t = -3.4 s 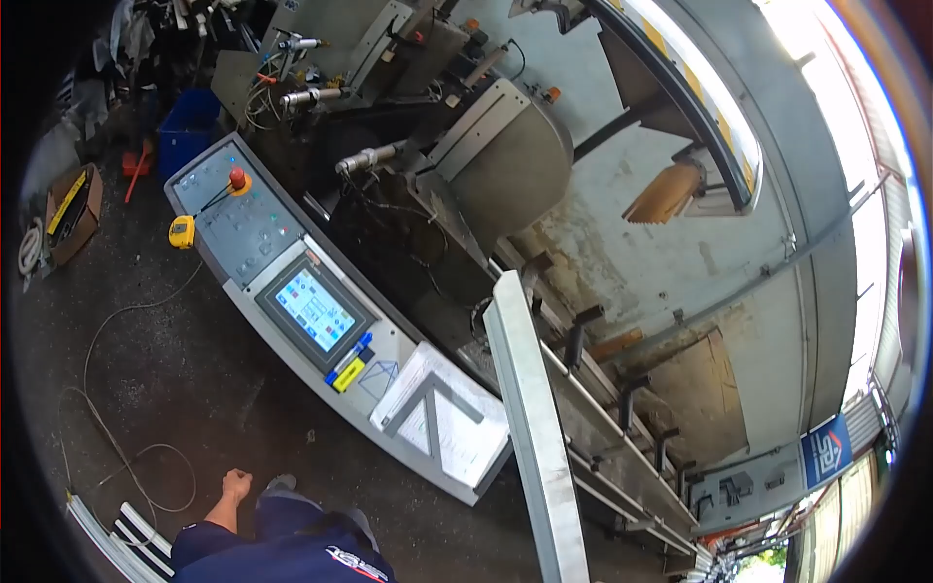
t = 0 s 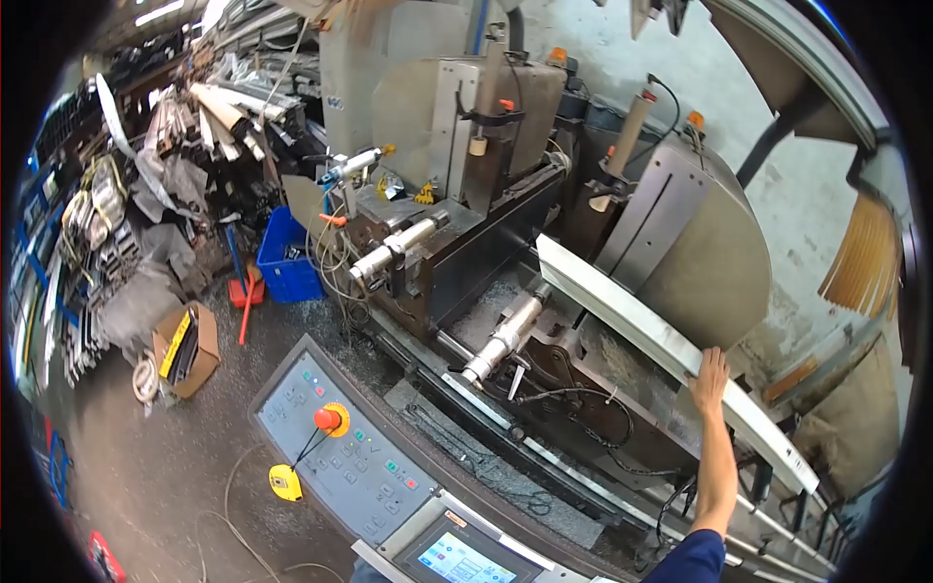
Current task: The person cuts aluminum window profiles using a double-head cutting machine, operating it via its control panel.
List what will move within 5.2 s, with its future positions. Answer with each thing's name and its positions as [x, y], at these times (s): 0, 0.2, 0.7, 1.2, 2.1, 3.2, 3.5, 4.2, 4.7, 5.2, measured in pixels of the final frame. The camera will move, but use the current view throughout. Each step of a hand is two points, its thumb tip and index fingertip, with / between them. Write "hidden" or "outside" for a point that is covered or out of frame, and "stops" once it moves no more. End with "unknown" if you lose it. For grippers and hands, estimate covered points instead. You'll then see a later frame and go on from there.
long white and black aluminum profile: [674, 350] [663, 339] [630, 313] [637, 317] [637, 331] [627, 313] stops
left hand: outside/[300, 581] [292, 547]/[286, 540] [300, 573]/[293, 570] [288, 541]/[283, 536] [276, 515]/[273, 511] [308, 539]/[307, 536] [303, 508]/[304, 506] [316, 567]/[314, 558] [319, 572]/[316, 563] outside/[304, 577]
right hand: [692, 376]/[705, 353] [673, 371]/[678, 345] [617, 333]/[612, 311] [652, 370]/[674, 329] [674, 381]/[704, 353] [508, 526]/[522, 521] outside outside outside outside

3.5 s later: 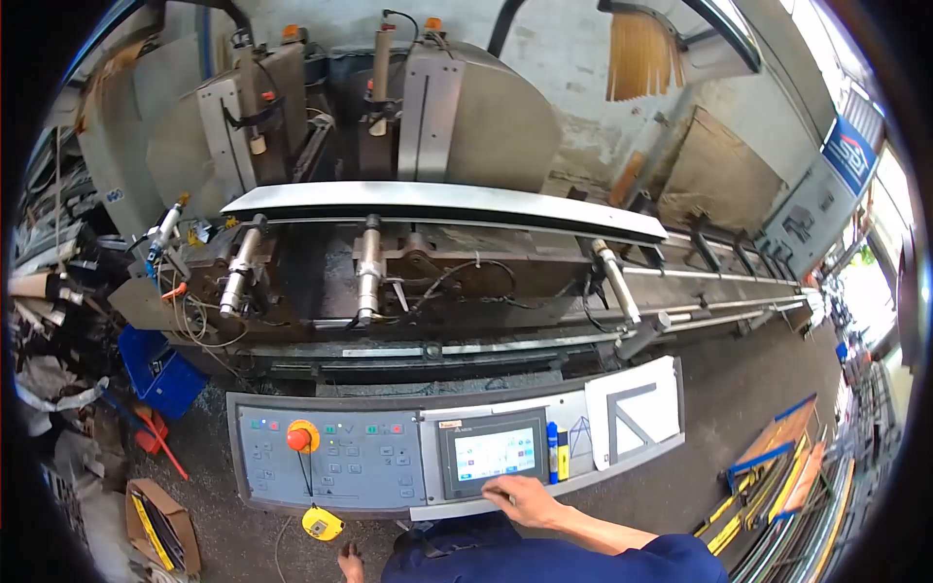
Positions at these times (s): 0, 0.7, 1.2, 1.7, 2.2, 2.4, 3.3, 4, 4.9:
left hand: [353, 545]/[352, 544] [412, 573]/[403, 569] [419, 573]/[408, 570] outside outside outside outside outside/[385, 578] [396, 573]/[390, 576]
right hand: [488, 496]/[492, 492] [570, 561]/[562, 553] [554, 545]/[550, 528] [546, 535]/[540, 527] [529, 521]/[529, 511] [527, 516]/[528, 505] [550, 524]/[557, 511] [536, 539]/[536, 529] [463, 577]/[464, 568]

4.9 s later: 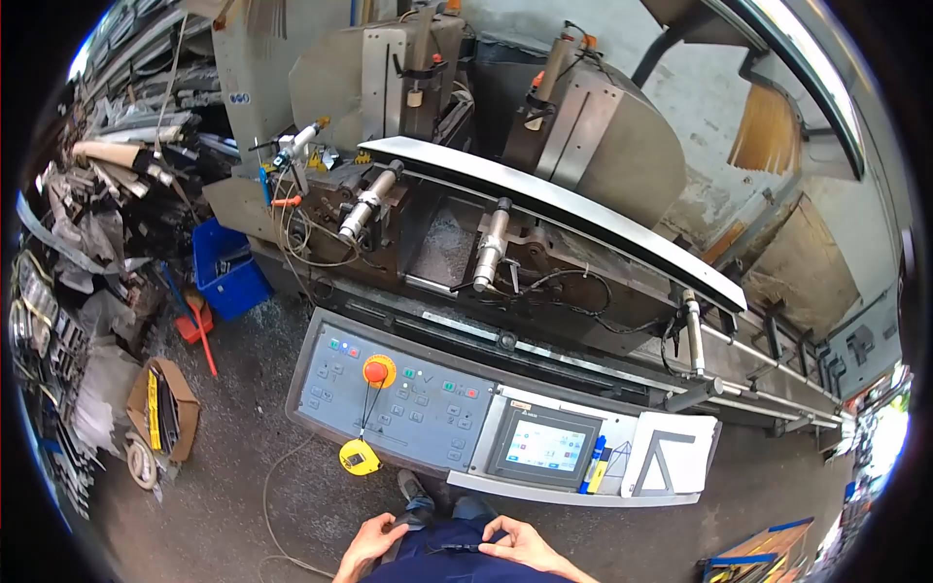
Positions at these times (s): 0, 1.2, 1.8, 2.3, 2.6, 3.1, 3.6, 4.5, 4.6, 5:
long white and black aluminum profile: [566, 206] [566, 206] [566, 206] [566, 206] [566, 206] [556, 199] [547, 197] [479, 167] stops
small yellow notched spacer block: [362, 157] [362, 157] [362, 157] [362, 157] [362, 157] [362, 157] [362, 157] [363, 146] [349, 149] [295, 159]
left hand: [407, 528]/[397, 529] outside [374, 554]/[374, 535] [290, 497]/[282, 473] [263, 380]/[268, 372] [273, 367]/[283, 370] [278, 364]/[289, 371] [288, 365]/[290, 368] [285, 365]/[288, 364] [288, 364]/[286, 358]
right hand: [481, 547]/[484, 539] outside outside [471, 567]/[468, 568] [527, 472]/[523, 476] [575, 240]/[586, 216] [571, 202]/[584, 192] [327, 150]/[344, 149] [339, 146]/[354, 146] [322, 153]/[326, 151]

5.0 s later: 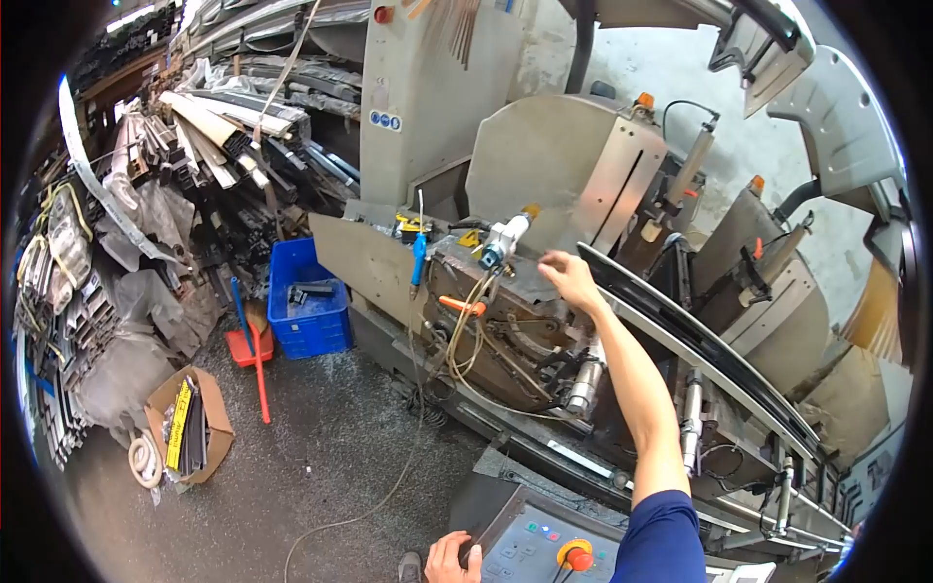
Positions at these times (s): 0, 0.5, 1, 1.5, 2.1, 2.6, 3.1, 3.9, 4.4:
long white and black aluminum profile: [714, 347] [718, 354] [715, 348] [704, 343] [691, 328] [689, 330] [698, 328] [702, 331] [701, 339]
left hand: [477, 548]/[467, 536] [491, 551]/[472, 529] [503, 556]/[479, 530] [501, 554]/[483, 529] [491, 553]/[465, 534] [488, 570]/[462, 526] [479, 565]/[451, 525] [489, 569]/[460, 528] [499, 568]/[473, 528]
right hand: [543, 267]/[543, 262] [680, 352]/[700, 321] [678, 349]/[697, 317] [660, 335]/[681, 303] [671, 328]/[677, 304] [664, 334]/[672, 301] [667, 321]/[675, 303] [667, 340]/[678, 298] [669, 335]/[680, 308]

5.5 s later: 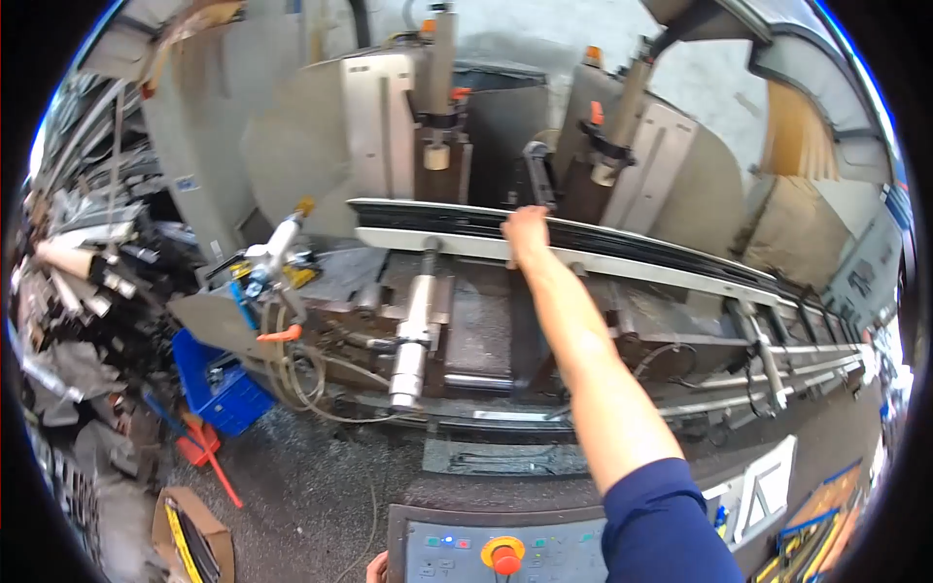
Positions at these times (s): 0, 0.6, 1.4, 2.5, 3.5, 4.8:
long white and black aluminum profile: [583, 248] [602, 240] stops
left hand: outside/[392, 557] outside/[387, 560] outside/[390, 561] outside/[374, 561] [417, 566]/[378, 573] [417, 561]/[370, 569]
right hand: [518, 264]/[521, 225] [523, 382]/[525, 320] outside outside outside unknown

